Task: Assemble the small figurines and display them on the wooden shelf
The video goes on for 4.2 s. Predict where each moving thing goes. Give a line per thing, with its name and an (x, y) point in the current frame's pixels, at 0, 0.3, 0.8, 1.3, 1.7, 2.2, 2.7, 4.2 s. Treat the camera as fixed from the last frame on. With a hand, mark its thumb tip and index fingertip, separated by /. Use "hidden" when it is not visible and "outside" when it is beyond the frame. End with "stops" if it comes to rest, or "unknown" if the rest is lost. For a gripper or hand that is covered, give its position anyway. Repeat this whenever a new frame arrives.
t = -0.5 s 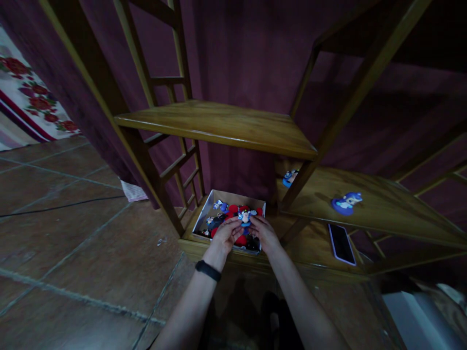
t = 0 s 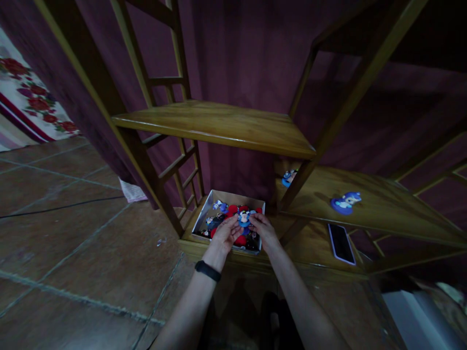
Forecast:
left hand: (238, 216)/(238, 217) (239, 219)/(238, 218) (244, 224)/(244, 220) (242, 220)/(240, 215) (241, 220)/(237, 215) (237, 216)/(239, 216) (237, 216)/(240, 217) (243, 222)/(240, 215)

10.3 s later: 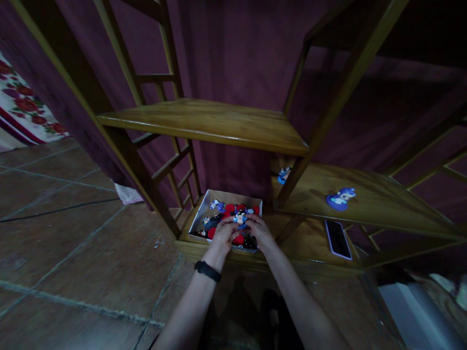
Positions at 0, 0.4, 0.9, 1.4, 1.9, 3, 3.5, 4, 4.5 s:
left hand: (241, 225)/(238, 219) (241, 221)/(240, 218) (240, 222)/(239, 218) (238, 218)/(238, 216) (237, 216)/(237, 216) (241, 218)/(238, 218) stops

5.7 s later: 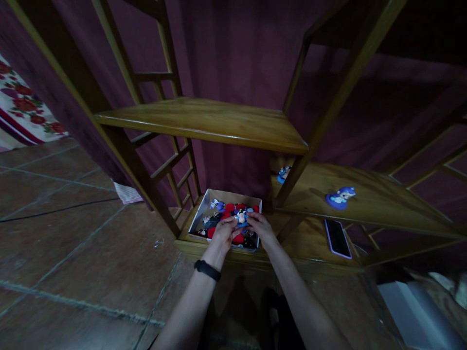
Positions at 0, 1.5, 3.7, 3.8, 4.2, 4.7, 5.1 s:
left hand: (239, 221)/(237, 219) (241, 217)/(239, 217) (245, 229)/(252, 217) (245, 229)/(252, 217) (242, 227)/(249, 214) (246, 222)/(245, 219) (242, 218)/(241, 219)

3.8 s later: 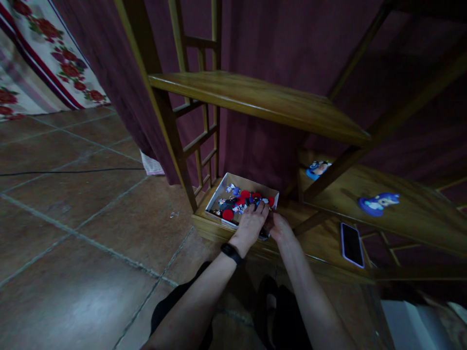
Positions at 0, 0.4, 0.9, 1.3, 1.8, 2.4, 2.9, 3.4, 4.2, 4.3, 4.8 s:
left hand: (261, 216)/(269, 206) (258, 213)/(267, 202) (262, 209)/(262, 206) (260, 205)/(259, 206) (254, 203)/(255, 204) (255, 201)/(255, 203) (258, 206)/(255, 204) (258, 207)/(254, 203) (256, 207)/(256, 201) (256, 206)/(256, 201) (260, 209)/(260, 204)

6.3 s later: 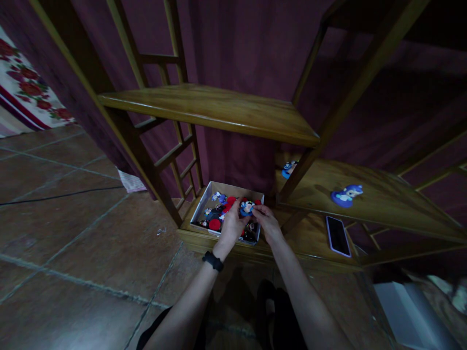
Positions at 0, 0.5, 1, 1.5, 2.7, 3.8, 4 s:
left hand: (250, 219)/(246, 201) (246, 220)/(250, 201) (242, 223)/(254, 204) (244, 221)/(251, 202) (248, 210)/(246, 209) stops

